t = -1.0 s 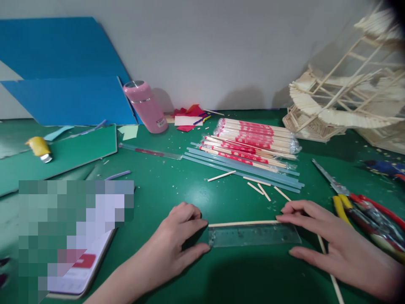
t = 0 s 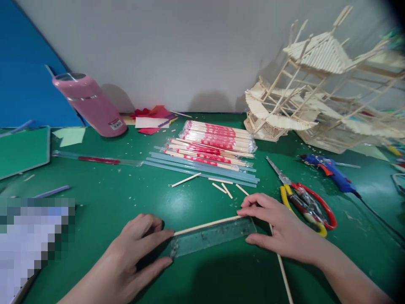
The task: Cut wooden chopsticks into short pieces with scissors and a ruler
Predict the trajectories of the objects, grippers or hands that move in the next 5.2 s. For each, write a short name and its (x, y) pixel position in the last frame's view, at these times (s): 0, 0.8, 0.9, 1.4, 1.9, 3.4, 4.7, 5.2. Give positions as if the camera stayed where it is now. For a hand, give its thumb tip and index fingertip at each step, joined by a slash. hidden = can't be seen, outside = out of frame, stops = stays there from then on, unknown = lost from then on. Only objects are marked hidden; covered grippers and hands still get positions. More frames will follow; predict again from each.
bare wooden chopstick: (208, 225) (209, 225) (210, 226) (211, 227) (208, 226) (203, 226) (218, 221) (208, 225)
clear plastic ruler: (213, 236) (214, 237) (217, 237) (216, 238) (214, 237) (208, 240) (221, 233) (212, 237)
left hand: (168, 257)/(178, 237) (167, 254)/(177, 237) (167, 256)/(177, 237) (166, 261)/(178, 238) (166, 256)/(177, 239) (175, 253)/(184, 241) (208, 252)/(210, 239) (207, 266)/(217, 251)
right hand: (251, 240)/(238, 219) (250, 240)/(238, 220) (250, 240)/(238, 220) (250, 239)/(238, 218) (248, 238)/(235, 217) (239, 228)/(230, 223) (254, 229)/(245, 215) (244, 218)/(236, 216)

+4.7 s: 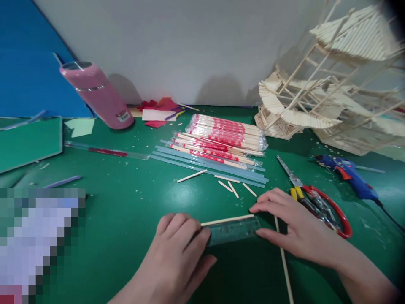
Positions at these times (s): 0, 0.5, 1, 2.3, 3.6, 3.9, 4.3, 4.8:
bare wooden chopstick: (223, 220) (212, 223) (222, 223) (215, 223) (214, 218) (215, 218) stops
clear plastic ruler: (225, 232) (217, 235) (221, 232) stops
left hand: (212, 251)/(214, 238) (211, 264)/(221, 249) (200, 212)/(202, 222) (223, 272)/(224, 259) (198, 234)/(201, 238) (209, 217)/(207, 222) (214, 217)/(214, 225) (214, 217)/(212, 226)
right hand: (260, 231)/(252, 215) (251, 220)/(243, 216) (254, 210)/(246, 206) (227, 273)/(220, 223) (228, 282)/(219, 222) (228, 284)/(220, 220) (230, 276)/(220, 222) (232, 283)/(221, 222)

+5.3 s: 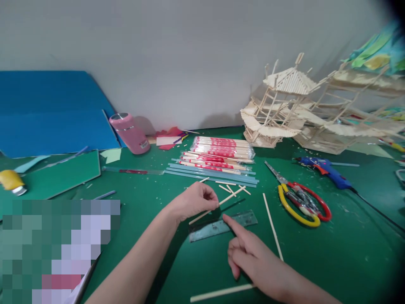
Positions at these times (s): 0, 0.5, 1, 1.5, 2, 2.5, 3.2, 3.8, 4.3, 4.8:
bare wooden chopstick: (218, 204) (221, 212) (223, 215) stops
left hand: (216, 204)/(216, 209) (219, 213)/(220, 217) (222, 217)/(222, 219) stops
right hand: (231, 251)/(224, 217) (233, 251)/(223, 218) (232, 251)/(223, 220) (230, 248)/(223, 229) (230, 249)/(222, 235) (230, 251)/(220, 237) (228, 251)/(219, 239) (229, 250)/(219, 238) (231, 257)/(220, 239) (245, 253)/(233, 247)

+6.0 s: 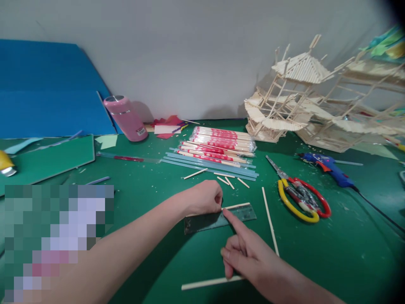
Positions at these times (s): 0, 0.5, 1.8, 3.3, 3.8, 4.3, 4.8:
bare wooden chopstick: (219, 209) (219, 210) (243, 207) (243, 189) stops
left hand: (219, 209)/(220, 213) (219, 209)/(219, 213) (250, 207)/(240, 211) (249, 186)/(253, 194) (250, 184)/(252, 192) (252, 186)/(254, 194) (255, 186)/(255, 194)
right hand: (222, 249)/(225, 212) (219, 249)/(223, 212) (250, 196)/(243, 206) (255, 182)/(264, 137) (254, 180)/(262, 140) (256, 182)/(265, 140) (257, 181)/(267, 138)

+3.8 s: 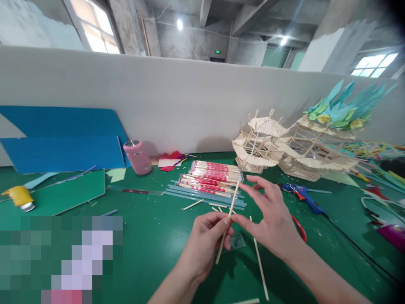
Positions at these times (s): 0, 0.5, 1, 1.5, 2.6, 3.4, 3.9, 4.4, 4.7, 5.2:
bare wooden chopstick: (228, 220) (229, 221) (229, 220) (230, 219) (230, 220) (232, 224) (216, 211) (217, 198) (217, 199) (222, 206)
scissors with red and yellow handles: (292, 224) (292, 224) (292, 224) (292, 224) (292, 224) (292, 224) (292, 224) (277, 215) (274, 231) (252, 243)
left hand: (233, 217)/(235, 223) (234, 218)/(237, 224) (235, 219)/(237, 224) (236, 219)/(238, 225) (233, 219)/(236, 227) (235, 222)/(240, 229) (219, 209)/(222, 211) (219, 199)/(222, 202) (219, 201)/(222, 206) (220, 213)/(226, 211)
right hand: (236, 214)/(239, 185) (238, 215)/(241, 186) (238, 214)/(242, 185) (237, 214)/(242, 185) (237, 214)/(241, 184) (238, 217)/(243, 185) (279, 216)/(276, 205) (282, 225)/(282, 217) (272, 242)/(268, 222) (248, 263)/(248, 235)

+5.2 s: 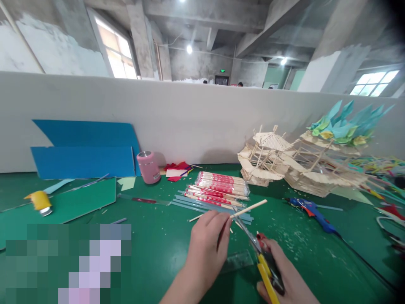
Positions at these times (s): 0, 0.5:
scissors with red and yellow handles: (262, 258) (253, 260)
right hand: (258, 279)/(257, 249) (243, 282)/(243, 258)

